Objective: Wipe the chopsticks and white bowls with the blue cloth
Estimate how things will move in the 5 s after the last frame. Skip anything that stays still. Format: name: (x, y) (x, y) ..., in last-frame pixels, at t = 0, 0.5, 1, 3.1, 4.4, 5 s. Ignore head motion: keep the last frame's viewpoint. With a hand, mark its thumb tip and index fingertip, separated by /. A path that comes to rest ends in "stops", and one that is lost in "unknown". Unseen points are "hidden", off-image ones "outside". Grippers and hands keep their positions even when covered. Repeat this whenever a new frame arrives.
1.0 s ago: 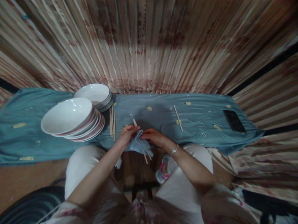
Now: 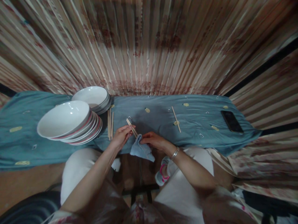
blue cloth: (142, 149) (142, 156) (144, 152) (184, 121) (166, 122) (162, 123)
pair of wooden chopsticks: (136, 136) (133, 136) (140, 129) (177, 117) stops
pair of wooden chopsticks: (110, 124) (110, 124) (110, 124) (110, 124) (121, 126) (116, 124)
left hand: (135, 127)/(135, 127) (130, 123)/(129, 125) (144, 133)/(142, 132) (154, 127)/(154, 123) (118, 130)/(119, 124) (118, 130)/(118, 127)
right hand: (139, 144)/(139, 144) (139, 150)/(140, 150) (142, 145)/(143, 146) (188, 114)/(187, 116) (169, 115)/(170, 117) (165, 116)/(167, 119)

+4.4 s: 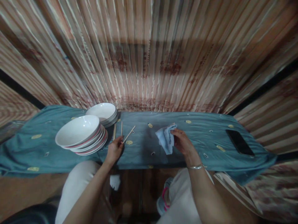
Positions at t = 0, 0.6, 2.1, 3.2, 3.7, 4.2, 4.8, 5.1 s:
blue cloth: (166, 138) (163, 139) (139, 144) (149, 134) (142, 143) (154, 134) (141, 144) (147, 138)
pair of wooden chopsticks: (125, 139) (121, 137) (141, 134) (147, 139) (145, 137) (151, 142) (145, 136) (148, 139)
left hand: (121, 143)/(123, 137) (122, 143)/(122, 140) (140, 146)/(140, 149) (145, 150)/(145, 152) (143, 150)/(142, 153) (148, 153)/(149, 155) (143, 149)/(139, 154) (146, 151)/(146, 154)
right hand: (169, 132)/(170, 134) (165, 133)/(168, 135) (139, 141)/(138, 140) (151, 131)/(152, 131) (144, 139)/(144, 139) (156, 130)/(156, 132) (142, 141)/(142, 141) (150, 134)/(150, 134)

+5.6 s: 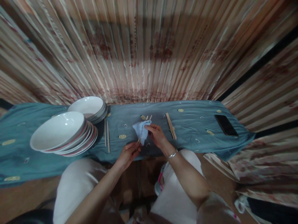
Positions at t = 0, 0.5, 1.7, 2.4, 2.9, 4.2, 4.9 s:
blue cloth: (142, 131) (135, 138) (130, 157) (132, 155) hidden (134, 163) (137, 158)
pair of wooden chopsticks: (142, 132) (138, 129) (131, 150) (135, 157) (122, 144) (125, 144) (132, 135)
left hand: (141, 144)/(141, 146) (137, 142)/(135, 147) (130, 137)/(130, 136) (133, 139)/(133, 140) (120, 131)/(118, 134) (122, 132)/(121, 133) (136, 140)/(135, 139)
right hand: (144, 126)/(144, 127) (135, 135)/(135, 135) (130, 155)/(132, 154) (131, 150)/(131, 149) unknown

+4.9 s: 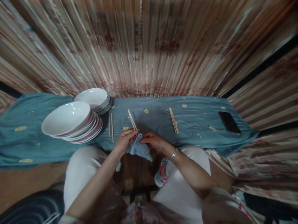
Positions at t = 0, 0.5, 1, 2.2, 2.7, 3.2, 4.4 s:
blue cloth: (140, 148) (148, 150) (185, 119) (185, 114) (172, 119) (168, 119) (151, 120)
pair of wooden chopsticks: (135, 126) (139, 120) (167, 121) (172, 120) hidden hidden hidden
left hand: (139, 131)/(138, 130) (142, 121)/(141, 121) (170, 122)/(167, 123) (173, 120)/(170, 118) (121, 131)/(121, 126) (113, 131)/(111, 126) unknown
right hand: (138, 143)/(139, 144) (146, 144)/(146, 145) (189, 112)/(190, 115) (189, 108)/(188, 110) (177, 111)/(176, 113) (172, 111)/(172, 113) (154, 114)/(155, 117)

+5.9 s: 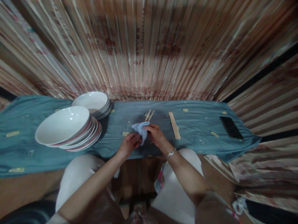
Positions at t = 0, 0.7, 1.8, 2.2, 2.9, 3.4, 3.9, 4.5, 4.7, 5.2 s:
blue cloth: (141, 131) (146, 126) (152, 122) (145, 127) (140, 133) (154, 122) (142, 131) (147, 136) (148, 141) (151, 148)
pair of wooden chopsticks: (144, 126) (146, 128) (149, 130) (147, 127) (144, 126) (150, 132) (145, 126) (147, 131) (146, 135) (150, 145)
left hand: (142, 135)/(140, 139) (143, 136)/(142, 140) (146, 139)/(146, 142) (144, 137)/(143, 140) (142, 136)/(141, 140) (147, 140)/(148, 143) (143, 137)/(143, 141) (135, 130)/(135, 130) (132, 130)/(134, 125) (139, 140)/(142, 138)
right hand: (142, 127)/(143, 127) (148, 122)/(148, 124) (154, 118)/(156, 120) (147, 123)/(148, 125) (142, 129)/(141, 130) (156, 118)/(157, 118) (143, 127)/(143, 128) (146, 130)/(145, 130) (144, 135)/(144, 136) (147, 144)/(150, 146)

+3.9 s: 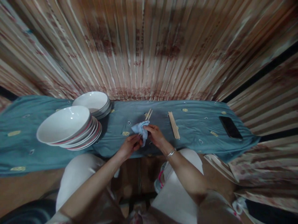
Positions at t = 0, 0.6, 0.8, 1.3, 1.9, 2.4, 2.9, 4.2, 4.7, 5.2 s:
blue cloth: (141, 131) (146, 135) (148, 140) (151, 147) (159, 142) (150, 126) (139, 130) (142, 132) (152, 123) (151, 124)
pair of wooden chopsticks: (144, 125) (147, 130) (146, 134) (150, 143) (142, 138) (137, 121) (143, 122) (144, 127) (147, 135) (147, 135)
left hand: (143, 136)/(142, 141) (135, 129)/(135, 129) (131, 129)/(134, 125) (139, 140)/(142, 138) (132, 137)/(133, 139) (135, 132)/(135, 132) (140, 135)/(139, 134) (143, 138)/(141, 139) (147, 143)/(144, 143) (148, 141)/(146, 143)
right hand: (143, 127)/(143, 128) (146, 129)/(145, 129) (144, 135)/(144, 136) (146, 143)/(150, 146) (154, 140)/(157, 141) (155, 120)/(155, 123) (141, 129)/(140, 129) (142, 129)/(143, 130) (154, 119)/(155, 120) (153, 120)/(153, 122)

